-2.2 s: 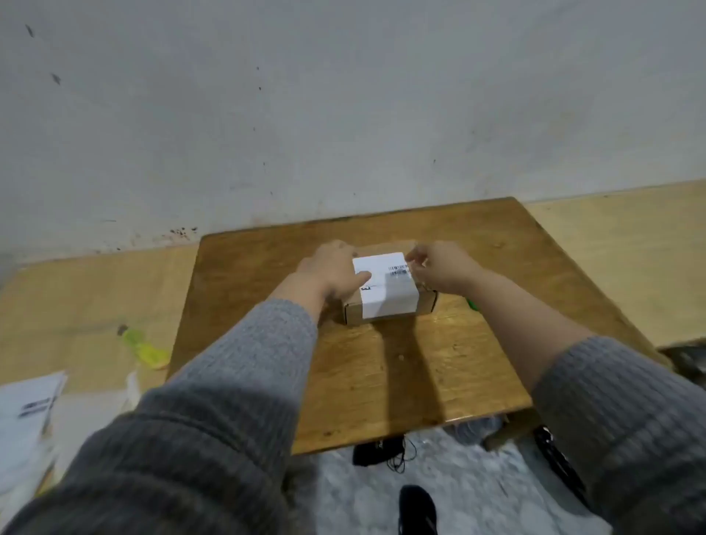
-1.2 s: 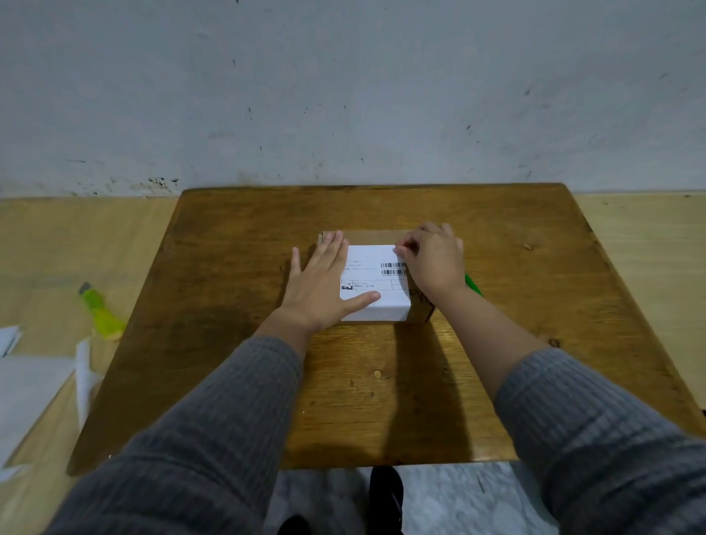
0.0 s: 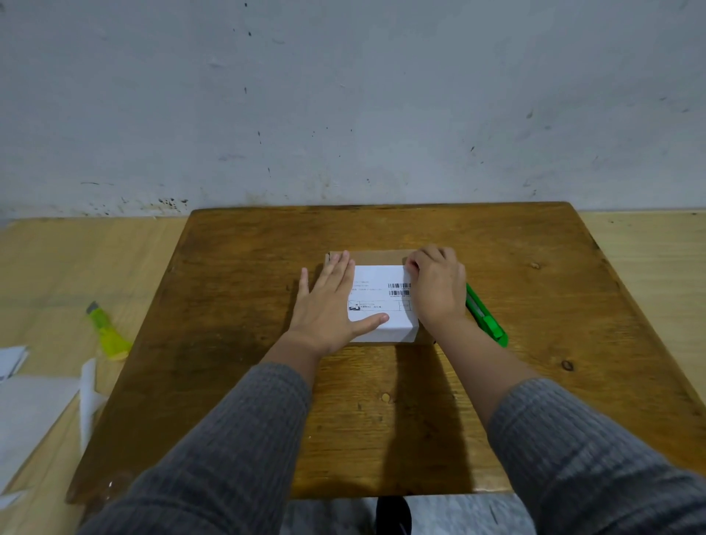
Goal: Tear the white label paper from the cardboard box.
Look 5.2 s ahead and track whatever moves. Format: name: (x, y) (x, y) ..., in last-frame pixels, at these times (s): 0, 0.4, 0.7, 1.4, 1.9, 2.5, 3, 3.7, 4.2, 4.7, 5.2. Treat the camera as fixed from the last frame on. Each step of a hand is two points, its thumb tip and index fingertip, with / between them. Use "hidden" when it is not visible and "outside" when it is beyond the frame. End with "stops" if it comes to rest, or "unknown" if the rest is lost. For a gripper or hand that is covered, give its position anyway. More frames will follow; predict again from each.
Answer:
small brown cardboard box: (382, 296) (382, 296) (382, 296) (382, 296) (382, 296) (394, 289) (393, 290) (393, 289) (392, 289) (392, 289) (398, 287)
white paper shipping label: (383, 302) (383, 302) (383, 302) (383, 302) (379, 302) (387, 309) (391, 306) (391, 308) (390, 312) (391, 304) (399, 302)
left hand: (387, 312)/(350, 252) (386, 312)/(350, 252) (386, 311)/(349, 253) (387, 312)/(349, 252) (372, 338)/(336, 256) (383, 331)/(343, 256) (363, 283)/(354, 253) (364, 282)/(352, 253) (370, 282)/(353, 252) (357, 266)/(355, 247) (381, 316)/(371, 249)
right hand: (414, 260)/(410, 266) (412, 265)/(414, 260) (411, 261)/(413, 263) (390, 274)/(397, 239) (392, 262)/(379, 267) (396, 279)/(390, 279) (397, 263)/(396, 235) (388, 279)/(386, 280) (403, 292)/(404, 296) (397, 268)/(396, 262) (396, 261)/(389, 261)

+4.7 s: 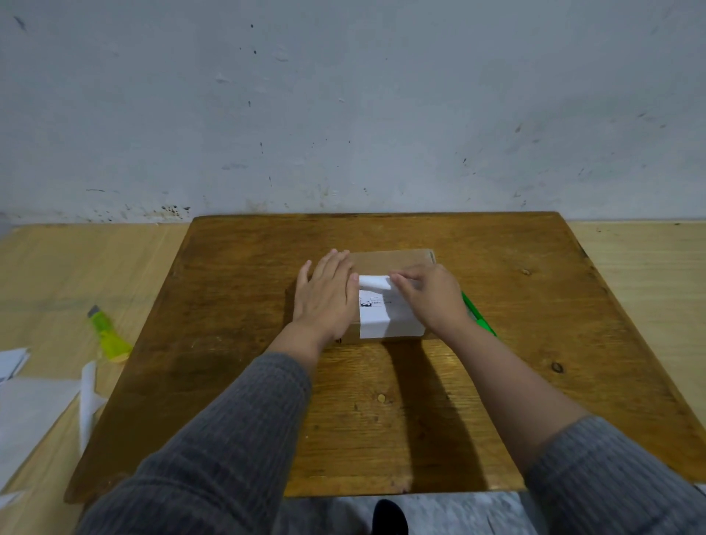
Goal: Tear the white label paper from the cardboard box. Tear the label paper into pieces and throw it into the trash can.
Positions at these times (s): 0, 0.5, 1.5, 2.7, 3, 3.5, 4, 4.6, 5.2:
small brown cardboard box: (388, 293) (394, 290) (393, 292) (393, 293) (393, 293) (393, 294) (395, 297) (402, 303) (402, 303)
white paper shipping label: (387, 307) (394, 304) (394, 313) (403, 324) (403, 326) (411, 330) (458, 321) (484, 258) (506, 349)
left hand: (354, 269)/(353, 252) (377, 318)/(368, 254) (383, 312)/(369, 266) (370, 290)/(367, 263) (378, 294)/(372, 266) (383, 296)/(372, 265) (388, 300)/(381, 270) (478, 233)/(471, 234) (471, 288)/(469, 289)
right hand: (393, 271)/(391, 267) (392, 265)/(385, 266) (403, 284)/(403, 284) (421, 322)/(419, 317) (417, 304)/(423, 297) (425, 329)/(426, 327) (482, 309)/(480, 310) (485, 238)/(479, 236) (589, 288)/(564, 255)

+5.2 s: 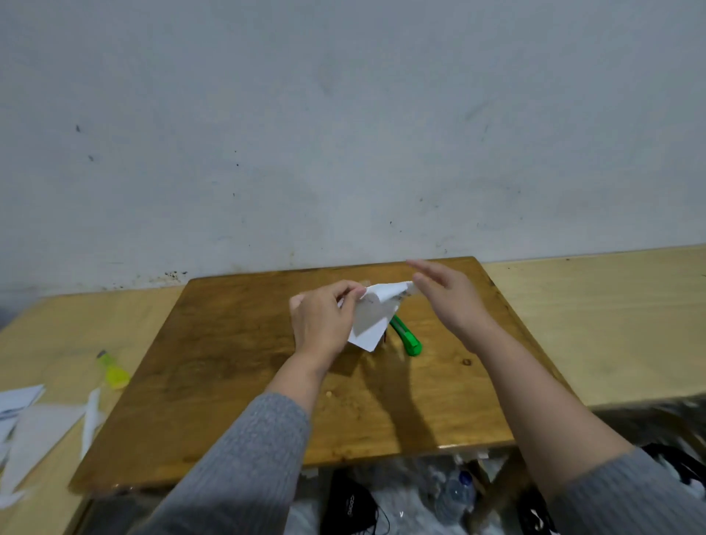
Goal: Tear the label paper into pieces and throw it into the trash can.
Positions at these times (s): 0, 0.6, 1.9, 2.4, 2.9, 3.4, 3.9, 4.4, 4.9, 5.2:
white paper shipping label: (375, 312) (530, 362) outside (670, 252) (696, 245) outside outside outside outside outside
left hand: (357, 282)/(361, 286) (522, 306)/(525, 319) (691, 232)/(701, 205) (646, 219)/(655, 217) (667, 210)/(679, 213) (705, 245)/outside outside outside outside outside
right hand: (417, 272)/(406, 257) (581, 310)/(576, 303) outside (702, 229)/(692, 227) outside outside outside outside outside outside

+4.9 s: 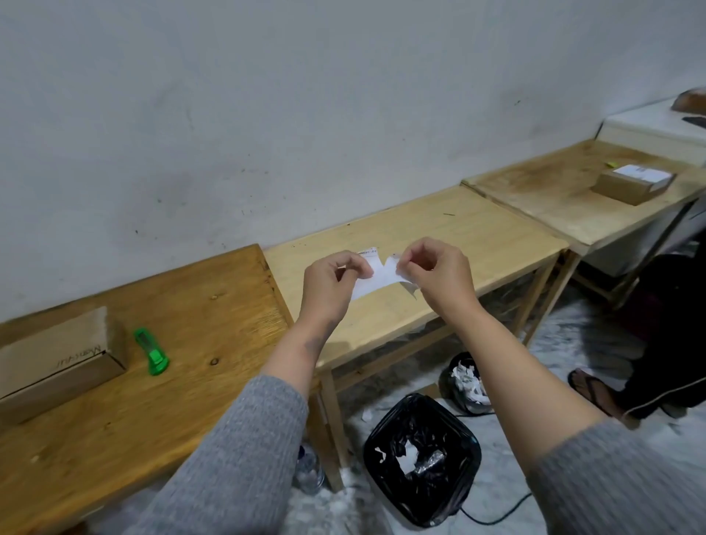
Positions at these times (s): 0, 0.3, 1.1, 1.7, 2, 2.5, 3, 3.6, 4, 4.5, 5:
white paper shipping label: (379, 274) (380, 282) (398, 283) (407, 296) (403, 302) (407, 301) (406, 301) (427, 282) (439, 324) (448, 364) (441, 390)
left hand: (353, 272)/(372, 274) (368, 281)/(371, 254) (391, 274)/(390, 250) (407, 271)/(410, 267) (404, 275)/(408, 277) (408, 270)/(415, 273) (406, 267)/(414, 271) (416, 270)/(423, 256) (429, 313)/(432, 301) (446, 347)/(442, 338) (439, 374)/(437, 367)
right hand: (403, 264)/(401, 262) (403, 271)/(396, 262) (405, 269)/(410, 251) (415, 271)/(414, 272) (412, 282)/(409, 273) (409, 273)/(411, 268) (419, 273)/(417, 276) (450, 265)/(445, 257) (450, 312)/(450, 298) (450, 351)/(453, 340) (444, 373)/(444, 353)

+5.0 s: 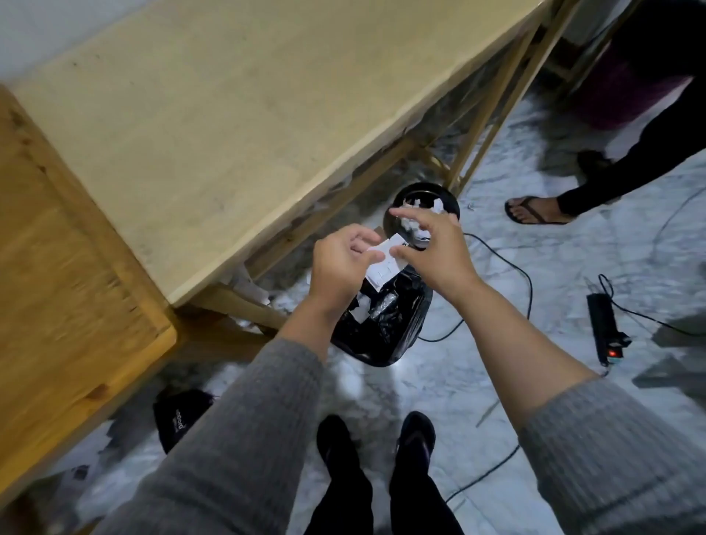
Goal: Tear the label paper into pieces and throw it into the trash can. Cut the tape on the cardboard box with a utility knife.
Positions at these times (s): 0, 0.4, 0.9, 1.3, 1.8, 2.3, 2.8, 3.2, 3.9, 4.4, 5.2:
white paper shipping label: (386, 261) (379, 284) (377, 307) (378, 306) (378, 306) (378, 306) hidden hidden hidden hidden hidden
left hand: (381, 253)/(378, 243) (372, 280)/(375, 277) (371, 308)/(373, 300) (376, 302)/(379, 296) (322, 281)/(346, 278) outside outside outside outside outside outside
right hand: (388, 250)/(386, 219) (383, 278)/(383, 274) (384, 303)/(377, 297) (400, 290)/(394, 296) (395, 249)/(379, 248) outside outside outside outside outside outside

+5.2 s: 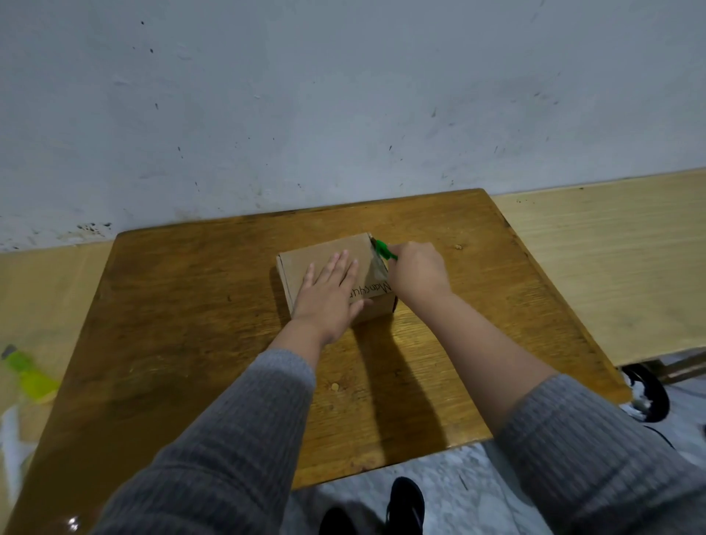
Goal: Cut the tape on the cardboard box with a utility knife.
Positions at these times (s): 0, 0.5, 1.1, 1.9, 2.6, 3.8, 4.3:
small brown cardboard box: (336, 282) (336, 281) (336, 280) (330, 282) (340, 266) (346, 258) (345, 258)
green utility knife: (388, 253) (403, 280) (427, 293) (387, 257) (385, 220) (367, 286) (358, 279)
left hand: (364, 294)/(355, 254) (370, 296)/(355, 255) (372, 297)/(356, 255) (366, 288)/(344, 238) (336, 253)/(312, 225) (326, 272)/(328, 245) (326, 271)/(328, 243)
right hand: (395, 261)/(389, 253) (411, 284)/(406, 267) (433, 301)/(434, 272) (386, 273)/(393, 247) (384, 234)/(387, 213) (393, 287)/(371, 273) (380, 274)/(358, 263)

